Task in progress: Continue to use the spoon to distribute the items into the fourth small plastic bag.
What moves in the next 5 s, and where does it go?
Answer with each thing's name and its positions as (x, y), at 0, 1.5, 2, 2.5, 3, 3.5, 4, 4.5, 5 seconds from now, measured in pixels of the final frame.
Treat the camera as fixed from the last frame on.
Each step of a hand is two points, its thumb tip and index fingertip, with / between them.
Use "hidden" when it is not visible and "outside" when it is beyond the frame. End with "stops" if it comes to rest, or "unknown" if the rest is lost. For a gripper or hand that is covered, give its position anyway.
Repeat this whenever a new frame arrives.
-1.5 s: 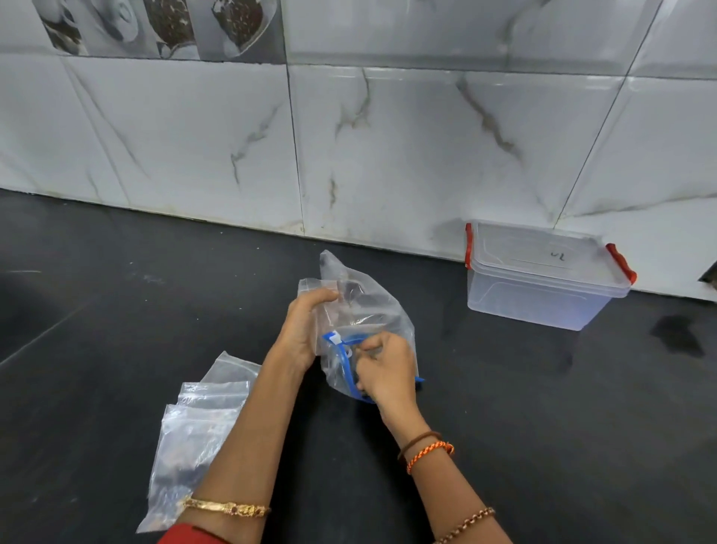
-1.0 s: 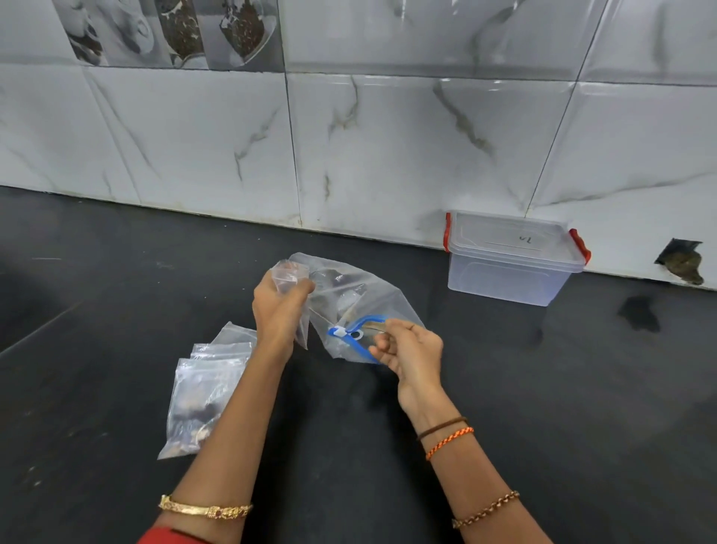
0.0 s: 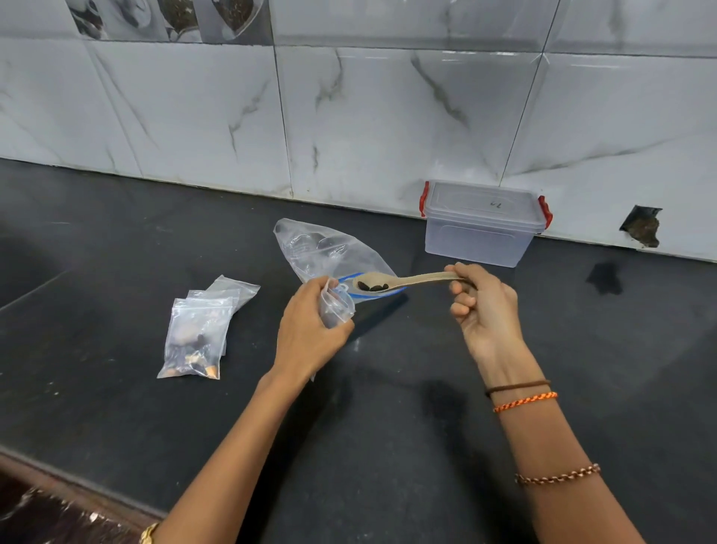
wooden spoon: (412, 280) (341, 251) (322, 253) (340, 270) (342, 268) (383, 286) (414, 277) (430, 285) (413, 314)
small clear zip bag: (334, 311) (320, 284) (280, 289) (304, 253) (293, 255) (282, 272) (323, 310) (370, 318) (378, 321)
large plastic bag with blue zipper: (334, 256) (331, 248) (306, 257) (340, 256) (328, 254) (330, 260) stops
left hand: (349, 319)/(340, 283) (336, 277)/(332, 267) (305, 274)/(293, 262) (319, 256)/(319, 244) (309, 256)/(310, 243) (301, 267)/(289, 245) (344, 311)/(337, 278) (385, 325)/(379, 282) (400, 328)/(398, 296)
right hand: (455, 265)/(445, 267) (355, 270)/(357, 281) (349, 322)/(342, 292) (351, 279)/(349, 275) (349, 274)/(343, 275) (408, 283)/(404, 288) (451, 266)/(443, 273) (459, 254)/(453, 264) (425, 300)/(422, 291)

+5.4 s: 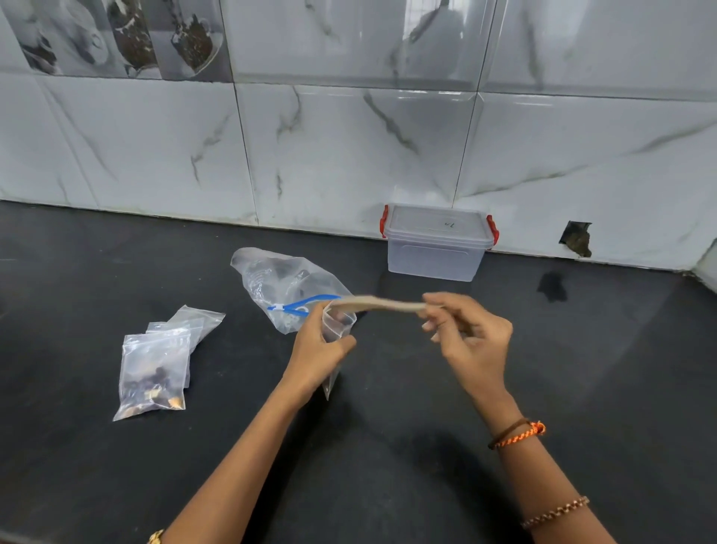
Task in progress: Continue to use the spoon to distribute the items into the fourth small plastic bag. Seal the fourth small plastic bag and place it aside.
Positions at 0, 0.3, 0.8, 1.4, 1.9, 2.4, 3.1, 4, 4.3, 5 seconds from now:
wooden spoon: (390, 304) (439, 308) (433, 322) stops
small clear zip bag: (336, 340) (343, 335) (351, 324) (376, 325) (389, 361) (387, 367) (388, 374) (386, 368) (366, 372) (174, 379)
left hand: (350, 339)/(354, 310) (367, 327)/(363, 291) (366, 319)/(375, 283) (357, 293)/(371, 304) (380, 322)/(381, 327) (379, 326)/(381, 335) (380, 334)/(383, 337) (373, 336)/(381, 342) (358, 332)/(365, 332) (149, 337)/(151, 347)
right hand: (429, 299)/(424, 290) (466, 317)/(460, 315) (447, 320)/(457, 322) (389, 340)/(380, 324) (398, 318)/(396, 324) (392, 334)/(392, 338) (392, 338)/(402, 349) (398, 330)/(398, 342) (379, 331)/(379, 343) (176, 332)/(189, 341)

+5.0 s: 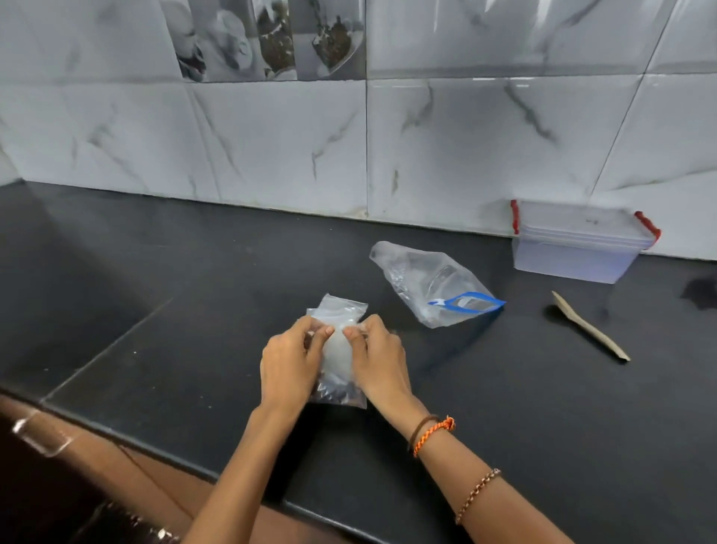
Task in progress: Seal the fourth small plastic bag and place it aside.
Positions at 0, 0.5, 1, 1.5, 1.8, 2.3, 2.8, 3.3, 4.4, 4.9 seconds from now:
small clear zip bag: (337, 363) (327, 355) (328, 347) (330, 349) (318, 346) stops
large plastic bag with blue zipper: (435, 285) (435, 285) (435, 285) (435, 285) (435, 285) (435, 285) (476, 287) (510, 299) (528, 274) (515, 257)
left hand: (326, 323)/(324, 332) (314, 318)/(305, 327) (316, 306)/(306, 302) (327, 295)/(327, 277) (411, 298)/(412, 276) (445, 310)/(446, 296) (428, 272)/(412, 254) (462, 242)/(468, 248) (461, 266)/(468, 275) (434, 229)/(443, 234)
right hand: (349, 320)/(355, 329) (336, 320)/(354, 329) (344, 312)/(354, 341) (377, 301)/(376, 325) (474, 305)/(473, 323) (495, 335)/(500, 293) (537, 285)/(532, 281) (593, 262)/(595, 252) (620, 265)/(606, 275) (616, 260)/(610, 287)

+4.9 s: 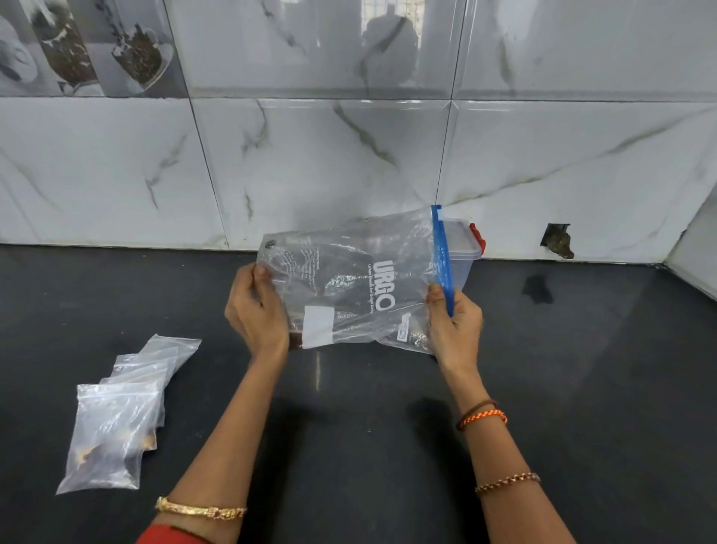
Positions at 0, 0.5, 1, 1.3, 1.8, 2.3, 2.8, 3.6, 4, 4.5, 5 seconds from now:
large plastic bag with blue zipper: (353, 284) (361, 317) (348, 314) (338, 316) (333, 315) (333, 326) (324, 321) (312, 267) (354, 287) (418, 348) (578, 367)
left hand: (252, 267)/(267, 270) (302, 269)/(287, 271) (298, 281)/(281, 300) (279, 285)/(265, 310) (280, 253)/(241, 250) (376, 237)/(377, 239) (379, 237)/(382, 239) (268, 159)/(283, 166) (274, 239)/(285, 252) (373, 295)/(356, 283) (526, 375)/(532, 326)
right hand: (431, 281)/(430, 309) (424, 267)/(426, 288) (417, 259)/(430, 287) (410, 266)/(415, 281) (388, 263)/(397, 277) (395, 246)/(391, 236) (386, 249)/(389, 238) (396, 270)/(402, 260) (412, 269)/(399, 276) (517, 314)/(518, 309) (621, 372)/(638, 354)

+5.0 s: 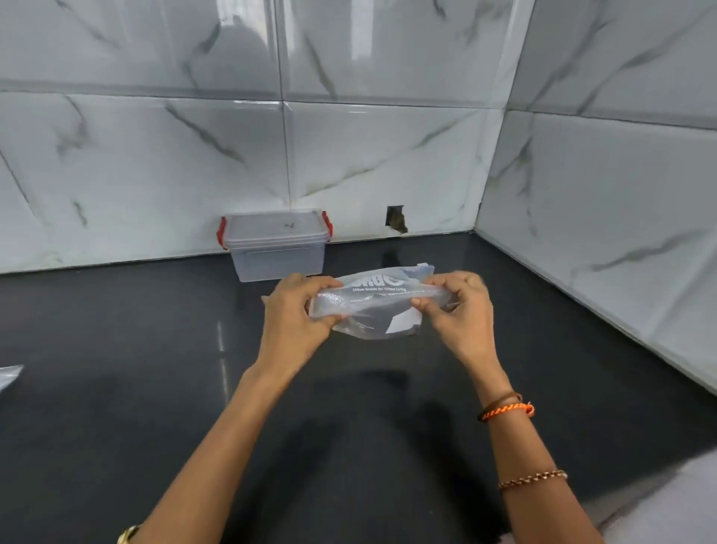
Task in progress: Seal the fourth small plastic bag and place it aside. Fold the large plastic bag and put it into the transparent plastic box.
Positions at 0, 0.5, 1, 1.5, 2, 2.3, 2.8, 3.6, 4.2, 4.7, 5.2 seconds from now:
large plastic bag with blue zipper: (378, 303) (465, 328) (457, 333) (451, 326) stops
clear plastic box with red latches: (277, 252) (277, 252) (277, 252) (277, 252) (277, 247) (275, 251) (263, 240) (267, 426) (237, 424) (231, 428) (231, 426)
clear plastic box lid: (276, 228) (276, 228) (276, 228) (276, 228) (275, 224) (274, 229) (261, 212) (264, 373) (241, 369) (229, 377) (228, 379)
left hand: (343, 317)/(342, 278) (433, 303)/(420, 296) (432, 319)/(384, 296) (348, 253)/(337, 251) (225, 230)/(219, 240) (218, 213)/(223, 228) (192, 197)/(197, 210) (143, 386)/(160, 390) (90, 413)/(74, 446) (99, 402)/(111, 411) (115, 446)/(123, 436)
right hand: (410, 302)/(417, 286) (489, 283)/(490, 279) (482, 289)/(488, 287) (406, 240)/(404, 237) (318, 226)/(321, 231) (315, 214)/(317, 224) (319, 198)/(319, 203) (355, 345)/(361, 381) (346, 362)/(334, 382) (162, 459)/(179, 427) (157, 452)/(162, 448)

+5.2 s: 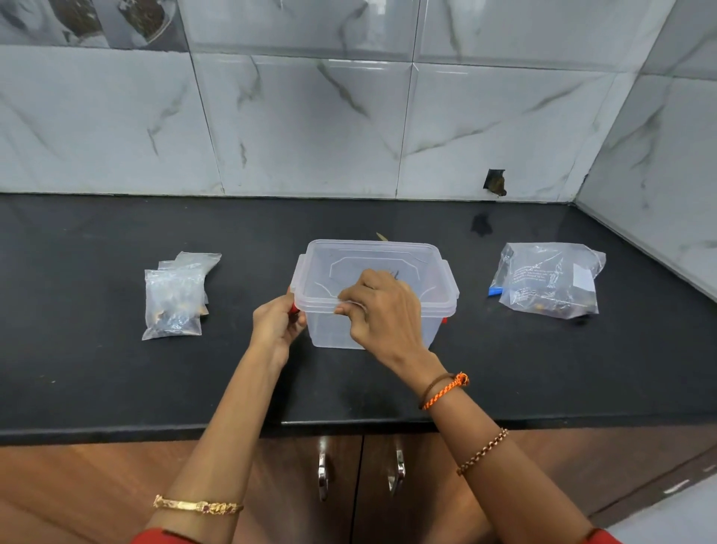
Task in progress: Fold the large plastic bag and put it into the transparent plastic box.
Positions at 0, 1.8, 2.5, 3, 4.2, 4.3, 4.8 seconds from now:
large plastic bag with blue zipper: (549, 279) (549, 279) (549, 279) (549, 279) (526, 216) (481, 203) (366, 249)
clear plastic box lid: (374, 275) (527, 323) (520, 327) stops
left hand: (301, 304)/(309, 297) (312, 267)/(305, 279) (437, 225)/(422, 206) (527, 240)/(494, 236) (488, 163)/(478, 188) (432, 147)/(438, 171) (341, 237)/(338, 224)
right hand: (341, 303)/(343, 302) (522, 338)/(573, 358) (573, 274)/(596, 255) (617, 254)/(618, 265) (606, 183)/(574, 190) (562, 164)/(531, 175) (398, 259)/(416, 237)

